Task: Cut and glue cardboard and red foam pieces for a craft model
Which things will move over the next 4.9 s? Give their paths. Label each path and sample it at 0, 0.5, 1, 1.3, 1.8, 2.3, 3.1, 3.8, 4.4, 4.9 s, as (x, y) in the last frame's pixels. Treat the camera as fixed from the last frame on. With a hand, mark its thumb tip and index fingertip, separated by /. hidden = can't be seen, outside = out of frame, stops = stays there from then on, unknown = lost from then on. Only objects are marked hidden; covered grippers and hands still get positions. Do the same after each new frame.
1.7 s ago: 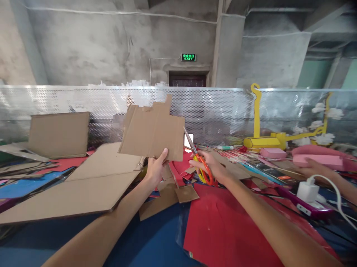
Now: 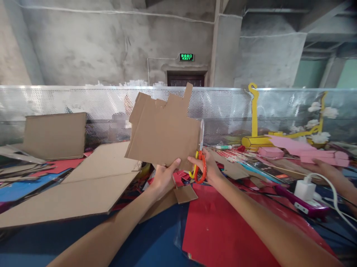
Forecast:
right hand: (188, 156)/(193, 151) (190, 156)/(194, 153) (192, 157)/(197, 156) (191, 156)/(197, 155) (191, 157)/(196, 156) (190, 157)/(194, 155) (186, 160)/(189, 151) (186, 163)/(186, 153) (187, 159)/(189, 150) (188, 156)/(192, 151)

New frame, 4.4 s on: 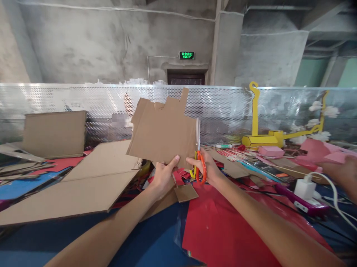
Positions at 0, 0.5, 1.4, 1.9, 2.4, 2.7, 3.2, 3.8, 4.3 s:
notched brown cardboard sheet: (163, 133) (165, 131) (165, 132) (167, 132) (165, 132) (153, 134) (133, 135) (139, 136) (141, 136)
orange and yellow scissors: (199, 154) (202, 153) (204, 151) (203, 150) (204, 152) (205, 152) (201, 187) (212, 189) (211, 192)
left hand: (182, 157)/(177, 152) (183, 157)/(177, 152) (181, 156)/(176, 151) (182, 157)/(178, 155) (180, 156)/(175, 153) (171, 152)/(167, 148) (157, 146)/(152, 144) (161, 148)/(156, 148) (160, 149)/(157, 148)
right hand: (187, 158)/(189, 149) (188, 155)/(192, 150) (190, 153)/(195, 149) (190, 155)/(196, 153) unknown

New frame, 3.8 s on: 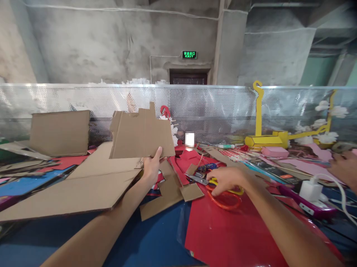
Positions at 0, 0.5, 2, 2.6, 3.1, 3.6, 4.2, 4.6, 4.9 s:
notched brown cardboard sheet: (142, 135) (143, 135) (156, 135) (160, 133) (156, 135) (150, 140) (143, 146) (142, 144) (146, 139)
red foam hook with cardboard tab: (180, 173) (180, 173) (222, 151) (224, 153) (223, 152) (215, 151) (197, 146) (195, 145) (199, 148)
left hand: (163, 147)/(159, 147) (163, 148)/(159, 147) (173, 151)/(172, 150) (177, 154)/(177, 152) (179, 156)/(177, 152) (177, 158)/(177, 158) (165, 157)/(162, 157) (162, 155)/(158, 156) (167, 153)/(164, 156)
right hand: (216, 195)/(210, 186) (180, 180)/(184, 172) (194, 150)/(194, 148) (192, 153)/(191, 148) (188, 155)/(188, 150) (183, 156)/(184, 159) (188, 171)/(187, 173) (196, 168)/(195, 173) (203, 161)/(203, 165)

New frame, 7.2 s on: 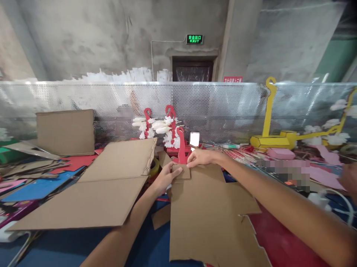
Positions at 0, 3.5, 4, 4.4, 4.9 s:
notched brown cardboard sheet: (211, 214) (181, 172) (195, 175) (198, 184) (201, 196)
red foam hook with cardboard tab: (182, 154) (148, 136) (153, 139) (159, 142) (167, 146)
thin pale pencil: hidden hidden hidden (241, 178) (193, 152)
left hand: (185, 169)/(181, 169) (152, 153)/(154, 150) (159, 155)/(154, 161) unknown

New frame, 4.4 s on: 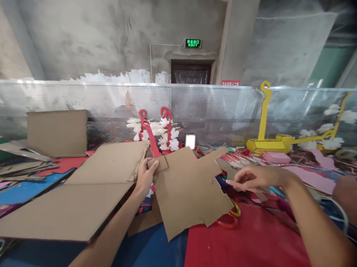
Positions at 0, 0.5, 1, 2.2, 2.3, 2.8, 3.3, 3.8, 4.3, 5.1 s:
notched brown cardboard sheet: (190, 189) (193, 201) (194, 204) stops
red foam hook with cardboard tab: (152, 145) (160, 149) stops
thin pale pencil: (234, 183) (185, 155) (188, 162) (190, 161) (190, 161) (191, 160) (192, 159) stops
right hand: (241, 187)/(240, 186) (183, 155)/(184, 157) (184, 162)/(183, 163) (187, 162)/(184, 164) (187, 162)/(184, 165) (187, 160)/(185, 162) (188, 159)/(186, 161) (189, 161)/(188, 164) (189, 162)/(188, 165) (190, 162)/(186, 169)

